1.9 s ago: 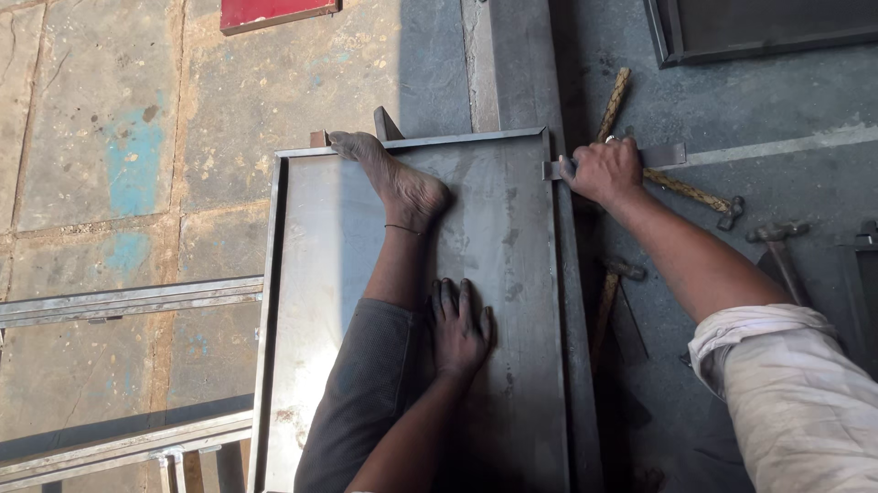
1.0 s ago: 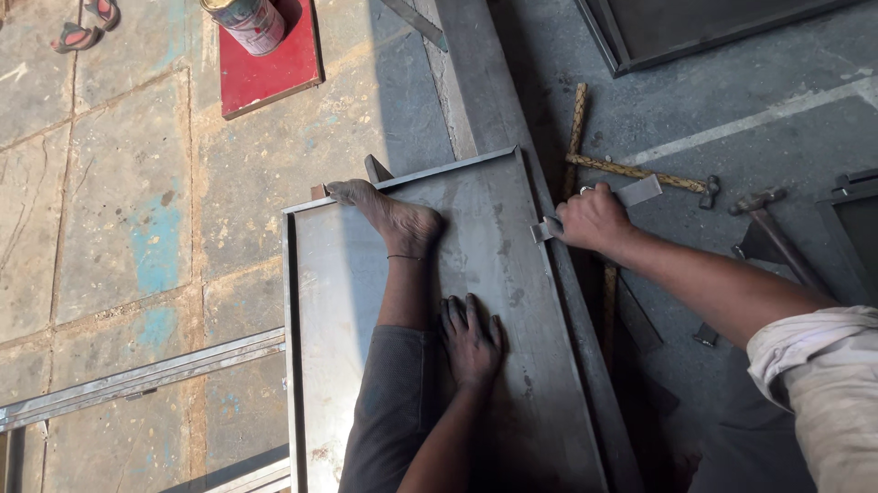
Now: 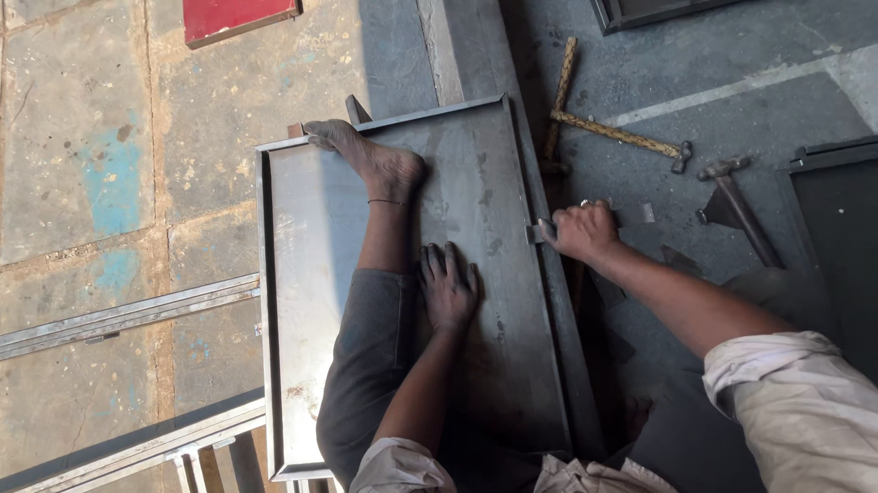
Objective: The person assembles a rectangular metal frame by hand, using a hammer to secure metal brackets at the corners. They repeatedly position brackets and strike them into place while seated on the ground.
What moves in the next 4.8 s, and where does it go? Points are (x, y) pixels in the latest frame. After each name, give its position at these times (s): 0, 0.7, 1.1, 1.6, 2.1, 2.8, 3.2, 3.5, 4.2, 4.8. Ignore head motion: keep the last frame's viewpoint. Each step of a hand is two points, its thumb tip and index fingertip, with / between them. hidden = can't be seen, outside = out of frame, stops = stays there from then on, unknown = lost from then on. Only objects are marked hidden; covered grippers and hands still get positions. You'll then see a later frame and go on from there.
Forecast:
flat steel bending bar with hooked end: (590, 223) (607, 287) (614, 321) (623, 384) (629, 415) (660, 470) (676, 473) (662, 444) (635, 403) (652, 297)
left hand: (476, 274)/(450, 250) (480, 276)/(456, 251) (498, 291)/(488, 282) (567, 346)/(553, 342) (574, 376)/(555, 365) (586, 417)/(554, 392) (588, 425)/(559, 401) (585, 412)/(553, 406) (525, 333)/(521, 338) (489, 287)/(469, 267)
right hand: (545, 230)/(574, 236) (561, 272)/(587, 271) (566, 298)/(594, 300) (577, 346)/(605, 346) (582, 376)/(610, 375) (612, 416)/(619, 415) (616, 425)/(620, 422) (614, 414)/(617, 411) (589, 347)/(605, 359) (586, 293)/(596, 287)

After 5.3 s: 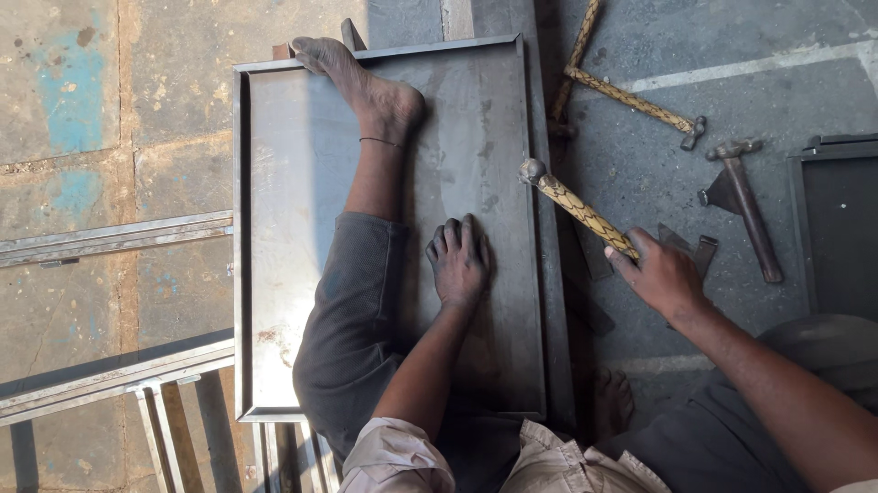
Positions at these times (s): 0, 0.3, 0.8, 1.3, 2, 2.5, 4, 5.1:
ball-peen hammer with yellow patterned handle: (593, 222) (587, 225) (580, 178) (561, 138) (565, 99) (566, 94) (593, 319) (612, 391)
right hand: (612, 251)/(634, 239) (608, 259)/(632, 248) (596, 219)/(620, 213) (577, 181)/(602, 176) (555, 130)/(567, 148) (571, 150)/(590, 153) (619, 322)/(634, 300) (649, 388)/(652, 357)

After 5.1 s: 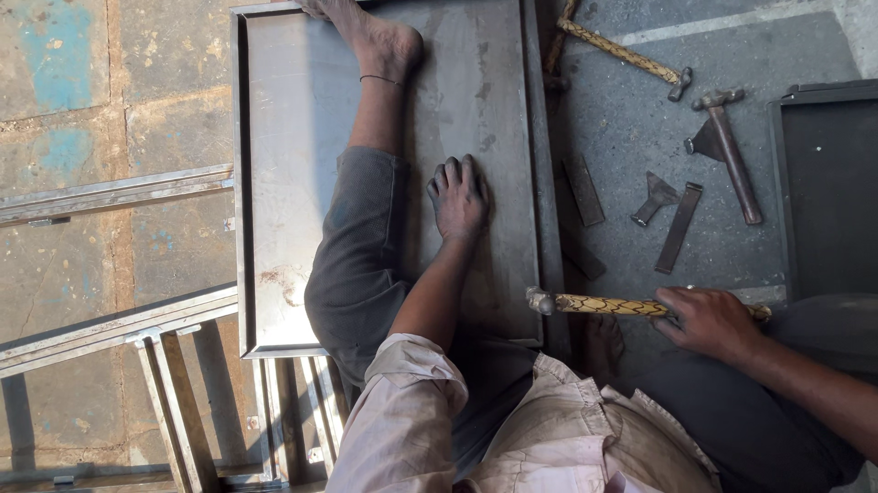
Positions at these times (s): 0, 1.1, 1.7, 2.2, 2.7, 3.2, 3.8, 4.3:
rectangular sheet metal tray: (388, 171) (388, 171) (356, 190) (366, 209) (353, 216) (354, 204) (354, 190) (357, 192)
ball-peen hammer with yellow patterned handle: (624, 307) (645, 274) (684, 172) (609, 257) (481, 271) (454, 151) (473, 174) (476, 222)
left hand: (479, 179)/(463, 153) (528, 197)/(509, 190) (513, 134)/(452, 71) (529, 296)/(498, 266) (497, 283)/(505, 284) (477, 144)/(469, 140) (479, 184)/(476, 177) (487, 247)/(482, 234)
right hand: (656, 321)/(657, 292) (658, 297)/(678, 283) (655, 256)/(657, 255) (558, 311)/(570, 316) (521, 269)/(525, 253) (519, 269)/(532, 210) (521, 269)/(539, 203) (530, 292)/(532, 218)

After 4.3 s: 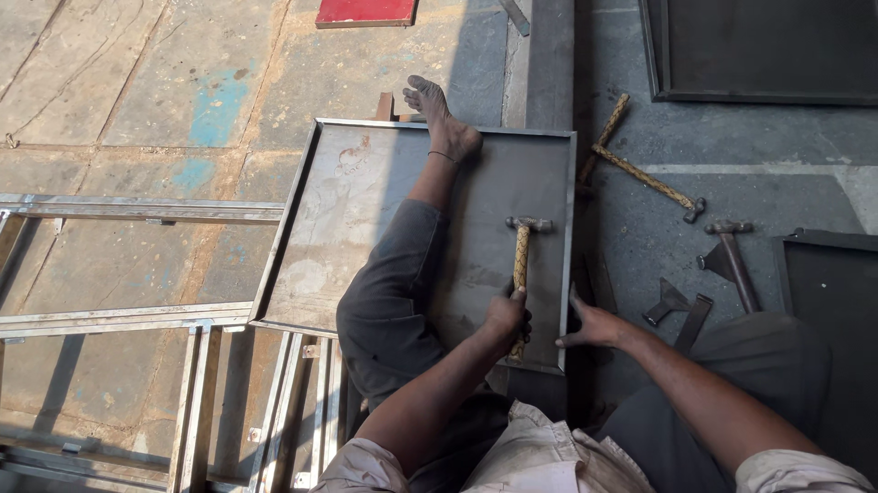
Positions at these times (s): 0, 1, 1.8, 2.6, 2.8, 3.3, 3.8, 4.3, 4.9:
rectangular sheet metal tray: (425, 240) (423, 231) (419, 233) (415, 227) (409, 229) (446, 213) stops
ball-peen hammer with yellow patterned handle: (520, 278) (503, 349) (518, 405) (488, 305) (499, 287) (627, 259) (644, 164) (620, 167) (614, 180)
left hand: (525, 299)/(522, 291) (501, 359)/(500, 351) (522, 404)/(523, 410) (496, 315)/(493, 312) (512, 302)/(501, 292) (564, 276)/(549, 246) (584, 285)/(568, 247) (583, 287)/(569, 249) (574, 287)/(560, 249)
right hand: (557, 353)/(567, 291) (582, 369)/(567, 329) (575, 367)/(566, 330) (539, 330)/(562, 282) (534, 314)/(554, 282) (611, 247)/(615, 246) (630, 163)/(621, 166) (601, 169)/(596, 180) (602, 182)/(597, 192)

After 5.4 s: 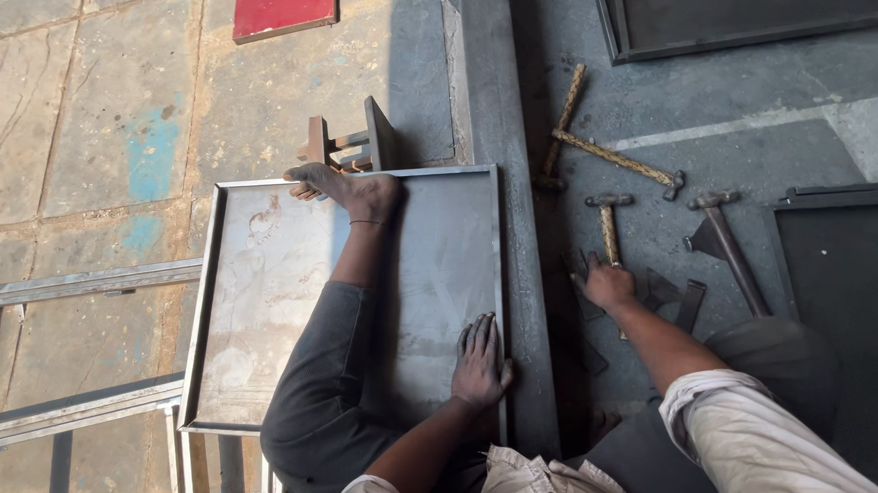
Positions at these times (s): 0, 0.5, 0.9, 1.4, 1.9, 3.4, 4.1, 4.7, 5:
ball-peen hammer with yellow patterned handle: (612, 253) (612, 253) (612, 253) (612, 253) (612, 253) hidden (629, 336) (634, 317) (590, 276)
small flat rectangular steel plate: (583, 288) (587, 295) (543, 223) (516, 220) stops
wide-blade steel chisel: (658, 290) (658, 290) (658, 290) (658, 290) (662, 306) (510, 266) (492, 241) (538, 244) (533, 207)
left hand: (511, 362)/(493, 318) (514, 365)/(495, 320) (518, 362)/(498, 318) (519, 354)/(498, 312) (521, 343)/(501, 303) (431, 260)/(428, 252) (473, 279)/(459, 264) (511, 269)/(501, 257) (507, 224)/(498, 222)
right hand: (582, 279)/(599, 258) (576, 308)/(592, 285) (532, 240)/(550, 219) (642, 247)/(652, 245) (630, 289)/(649, 289) (562, 228)/(571, 234) (568, 366)/(589, 353) (575, 370)/(584, 370) (583, 346)/(593, 335)

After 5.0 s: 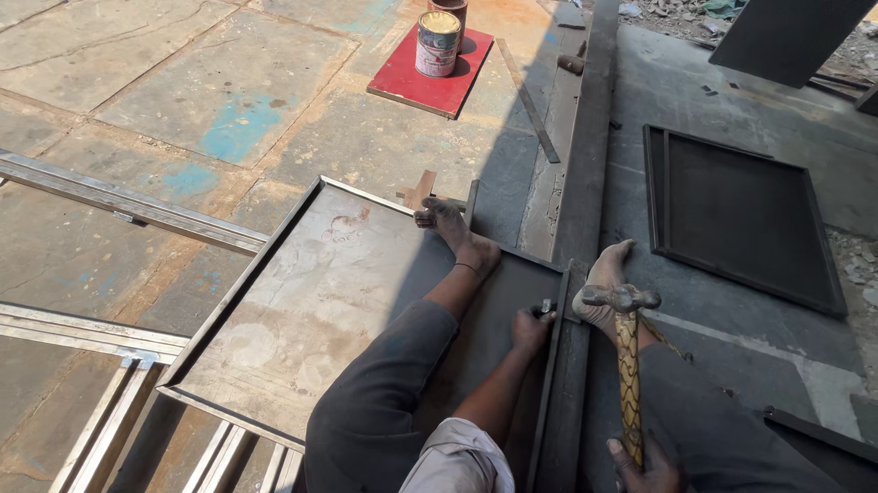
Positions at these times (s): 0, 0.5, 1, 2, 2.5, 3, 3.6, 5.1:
ball-peen hammer with yellow patterned handle: (628, 377) (655, 199) (663, 108) (595, 183) (611, 227) (619, 305) (639, 242) (642, 360)
wide-blade steel chisel: (546, 310) (552, 271) (554, 263) (563, 272) (563, 291) (560, 325) (558, 317) (557, 364)
left hand: (557, 308)/(544, 303) (564, 277)/(553, 273) (565, 277)/(555, 275) (573, 286)/(564, 285) (579, 293)/(566, 286) (576, 320)/(567, 309) (570, 330)/(557, 331) (569, 382)/(550, 384)
right hand: (615, 433)/(620, 428) (668, 272)/(686, 221) (660, 199)/(680, 144) (663, 249)/(650, 196) (661, 279)/(649, 220) (671, 330)/(664, 276) (691, 310)/(715, 307) (706, 439)/(722, 428)

